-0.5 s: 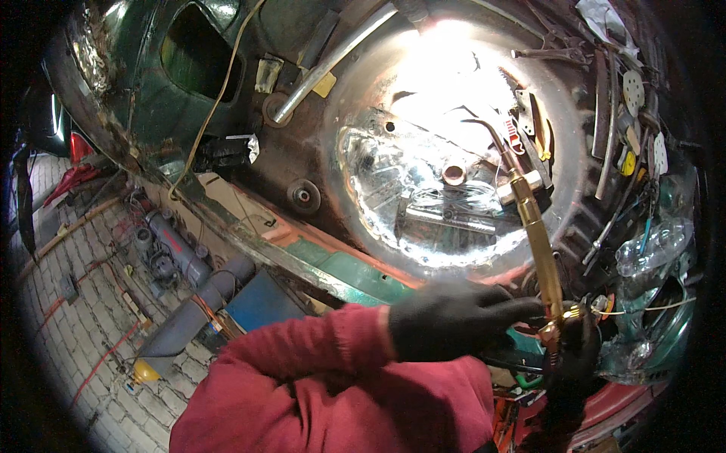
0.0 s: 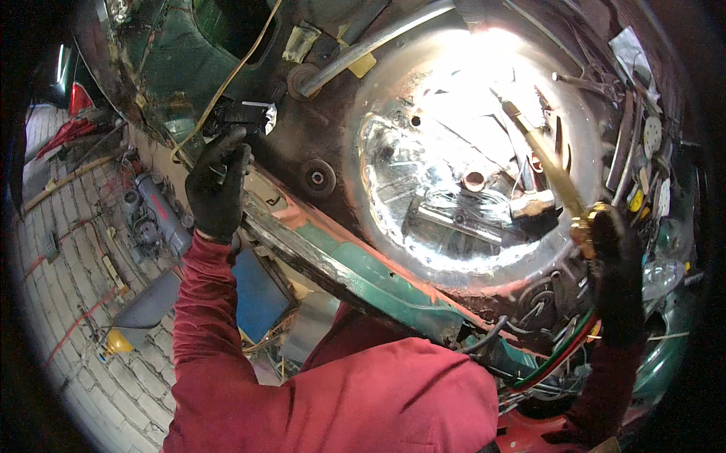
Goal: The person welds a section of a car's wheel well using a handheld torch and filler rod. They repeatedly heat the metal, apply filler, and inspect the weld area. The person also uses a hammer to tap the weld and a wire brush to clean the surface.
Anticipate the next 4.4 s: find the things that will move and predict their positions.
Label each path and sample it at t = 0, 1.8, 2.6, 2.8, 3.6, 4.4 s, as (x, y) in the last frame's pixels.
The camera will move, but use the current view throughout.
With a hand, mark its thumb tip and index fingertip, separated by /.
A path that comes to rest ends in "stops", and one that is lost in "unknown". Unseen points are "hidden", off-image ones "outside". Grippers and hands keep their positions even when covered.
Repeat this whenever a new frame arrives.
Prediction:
brass gas welding torch: (556, 177) (428, 193) (428, 188) (428, 190) (539, 224) (574, 246)
green lighter: hidden (222, 171) (223, 168) (223, 169) (225, 163) (219, 134)
left hand: (236, 154)/(233, 135) (243, 155)/(244, 138) (243, 152)/(243, 136) (243, 152)/(243, 136) (246, 146)/(245, 130) (240, 123)/(240, 111)
right hand: (600, 215)/(583, 229) (465, 214)/(469, 225) (464, 213)/(469, 223) (465, 212)/(470, 223) (579, 260)/(561, 246) (483, 239)/(487, 231)

